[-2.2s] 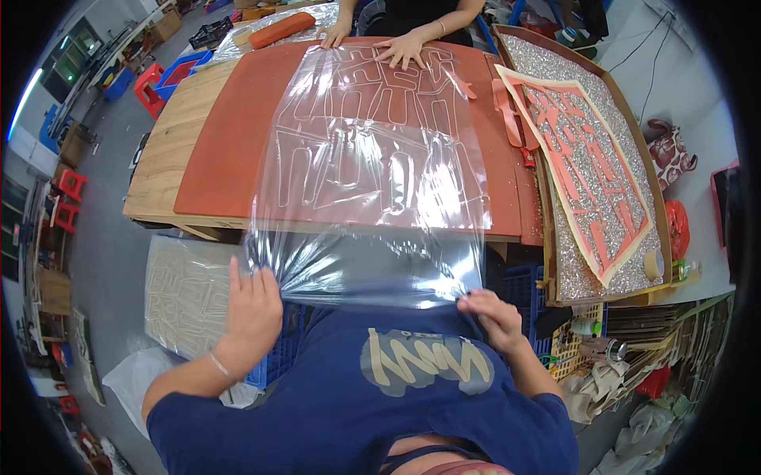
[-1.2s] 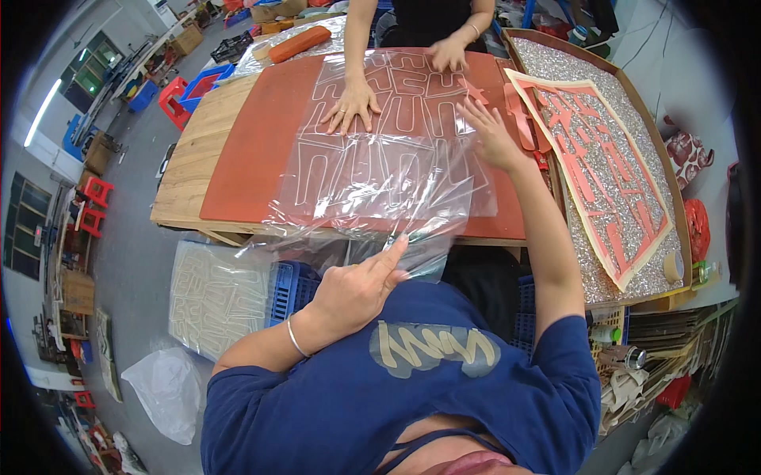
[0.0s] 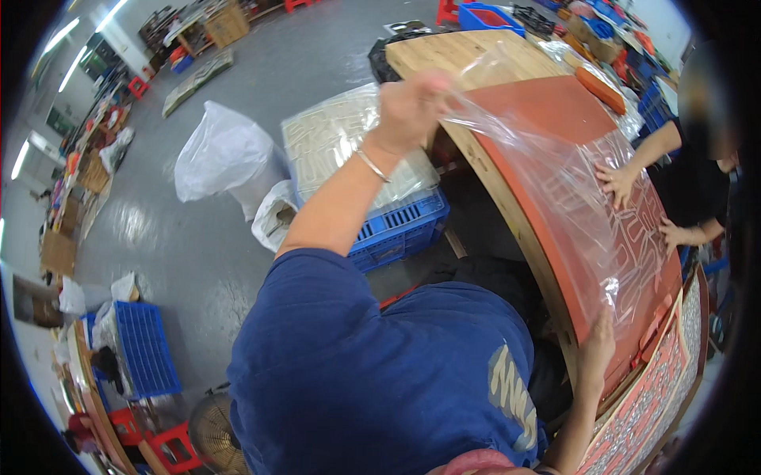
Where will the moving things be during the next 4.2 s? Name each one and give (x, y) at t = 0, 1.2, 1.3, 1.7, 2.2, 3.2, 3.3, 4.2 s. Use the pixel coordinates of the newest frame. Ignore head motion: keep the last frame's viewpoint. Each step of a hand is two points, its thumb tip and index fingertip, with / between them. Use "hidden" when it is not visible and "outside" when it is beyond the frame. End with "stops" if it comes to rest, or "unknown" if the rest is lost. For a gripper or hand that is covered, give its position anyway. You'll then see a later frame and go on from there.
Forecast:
clear plastic film: (541, 184) (340, 83) (353, 71) (496, 85) (487, 82) (495, 81) stops
pink cut-out stencil with taped border: (648, 398) (648, 398) (648, 398) (648, 398) (648, 398) (653, 422) (658, 429) (691, 389)
left hand: (439, 86)/(442, 84) outside outside outside (504, 149)/(499, 134) (521, 160)/(507, 150) (519, 161)/(508, 145) unknown
right hand: (597, 326)/(609, 302) (405, 176)/(394, 175) (419, 156)/(406, 157) (528, 124)/(522, 128) (565, 142)/(572, 132) (579, 465)/(580, 464) outside unknown

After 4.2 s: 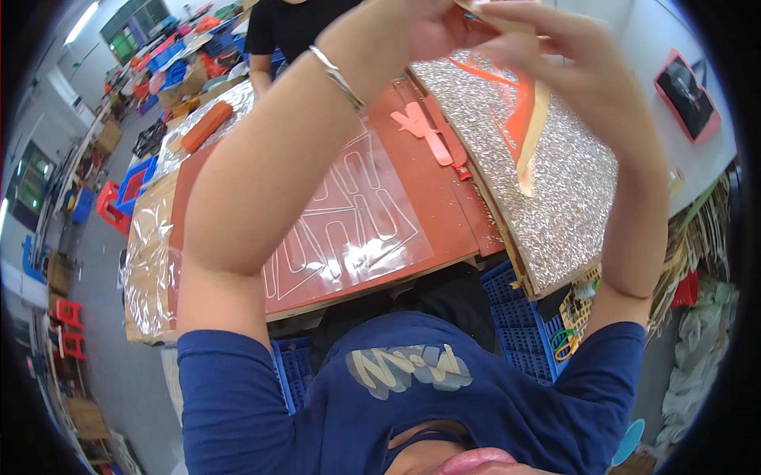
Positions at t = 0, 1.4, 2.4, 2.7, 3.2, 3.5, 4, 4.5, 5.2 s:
pink cut-out stencil with taped border: (517, 101) (294, 188) (308, 219) (308, 222) (312, 228) (314, 228) (315, 229) (314, 227) (314, 221)
left hand: outside (219, 282)/(226, 277) (214, 288)/(218, 283) (222, 291)/(224, 294) (226, 301)/(229, 307) (223, 301)/(226, 305) (230, 304)/(233, 302) (206, 299)/(221, 297) (244, 299)/(253, 291)
right hand: (500, 40)/outside (425, 203)/(414, 196) (436, 232)/(434, 217) (434, 243)/(431, 233) (440, 244)/(433, 237) (441, 243)/(432, 236) (442, 241)/(435, 236) (439, 239)/(436, 231) (423, 188)/(409, 179)

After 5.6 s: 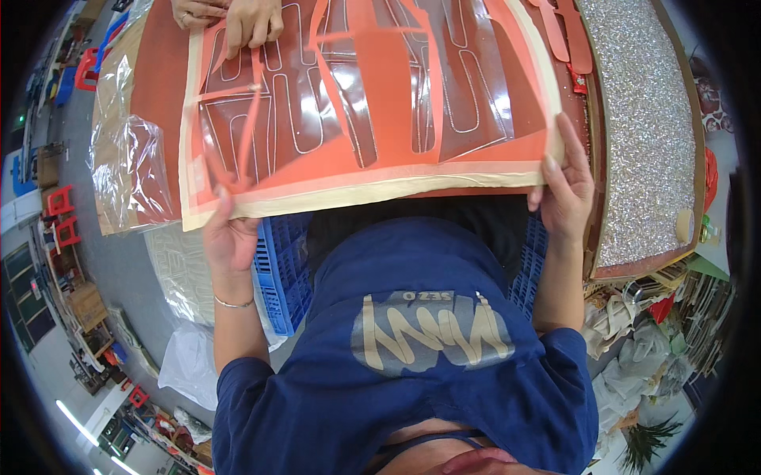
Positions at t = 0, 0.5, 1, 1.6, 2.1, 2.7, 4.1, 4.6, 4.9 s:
pink cut-out stencil with taped border: (357, 65) (346, 80) (345, 81) (345, 78) (335, 77) (341, 64) (294, 62) (308, 65) (308, 66)
left hand: (219, 195)/(228, 172) (246, 194)/(249, 181) (244, 195)/(250, 183) (245, 193)/(255, 187) (251, 192)/(263, 196) (248, 194)/(257, 195) (223, 189)/(236, 200) (187, 202)/(211, 200) (211, 194)/(227, 187)
right hand: (542, 156)/(550, 119) (529, 161)/(523, 143) (526, 163)/(518, 146) (525, 162)/(517, 145) (522, 158)/(516, 141) (527, 157)/(521, 139) (313, 210)/(278, 174) (308, 209)/(279, 178) unknown

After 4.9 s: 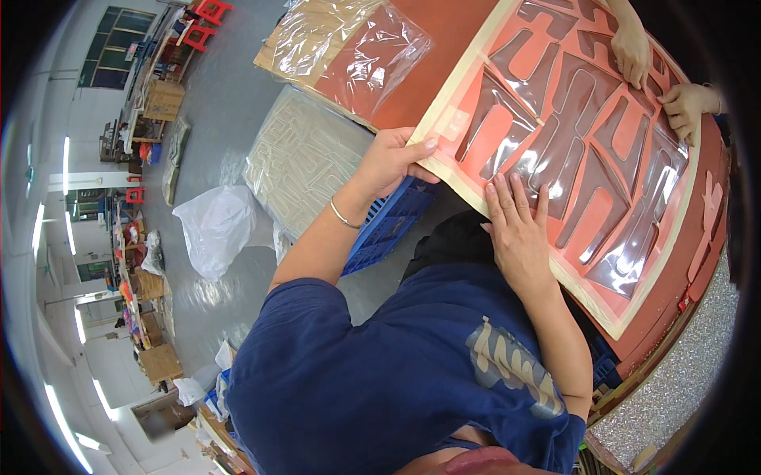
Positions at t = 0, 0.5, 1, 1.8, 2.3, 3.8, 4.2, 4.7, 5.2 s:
pink cut-out stencil with taped border: (585, 140) (588, 138) (589, 135) (589, 137) (590, 136) (593, 127) stops
left hand: (438, 140)/(444, 145) (422, 136)/(447, 136) (436, 163)/(454, 154) (436, 156)/(437, 164) (437, 159)/(436, 162) (463, 133)/(476, 101) (476, 98)/(478, 84) (492, 102)/(483, 89) (490, 99)/(483, 85)

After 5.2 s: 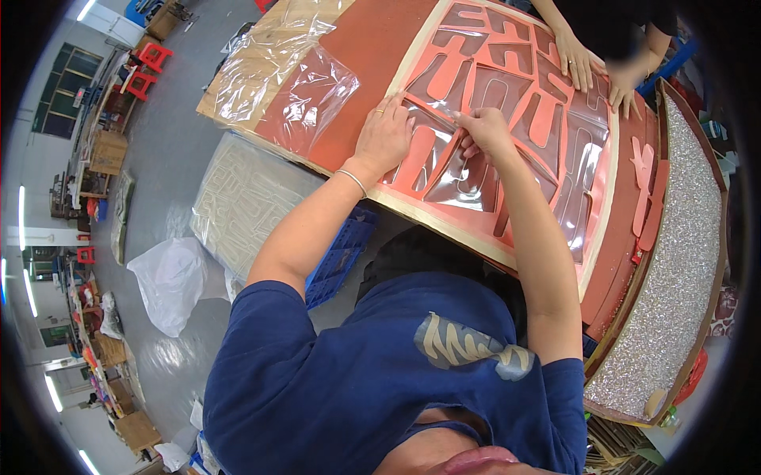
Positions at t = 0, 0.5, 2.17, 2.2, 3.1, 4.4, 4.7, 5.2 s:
left hand: (412, 122)/(405, 110) (409, 123)/(402, 100) (518, 143)/(504, 127) (519, 143)/(503, 128) (516, 136)/(518, 132) (547, 188)/(533, 153) (548, 193)/(539, 161) (538, 210)/(544, 175)
right hand: (457, 116)/(459, 129) (457, 122)/(465, 138) (554, 172)/(555, 162) (554, 173)/(555, 163) (561, 170)/(563, 160) (604, 208)/(603, 190) (597, 211)/(597, 191) (630, 194)/(640, 199)

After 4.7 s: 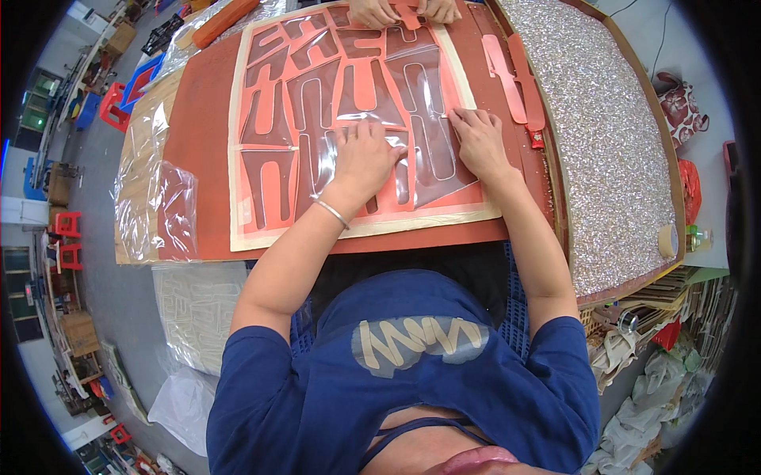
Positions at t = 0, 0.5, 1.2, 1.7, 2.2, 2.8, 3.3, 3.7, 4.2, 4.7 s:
long pink rounded insert strip: (505, 78) (501, 78) (426, 118) (425, 121) (424, 123) (426, 123) (429, 122) (428, 121) (428, 124) (432, 132)
left hand: (403, 152)/(377, 132) (400, 175)/(384, 142) (409, 70)/(403, 74) (406, 73)/(399, 74) (410, 73)/(404, 73) (411, 71)/(403, 75) (412, 71)/(404, 74) (412, 71)/(404, 75) (416, 69)/(404, 65) (460, 106)/(449, 107)
right hand: (467, 131)/(456, 114) (498, 91)/(513, 87) (433, 130)/(433, 112) (431, 132)/(426, 118) (431, 132)/(429, 120) (434, 141)/(435, 125) (449, 168)/(446, 156) (452, 165)/(445, 158) (452, 171)/(455, 168) (524, 76)/(530, 78)

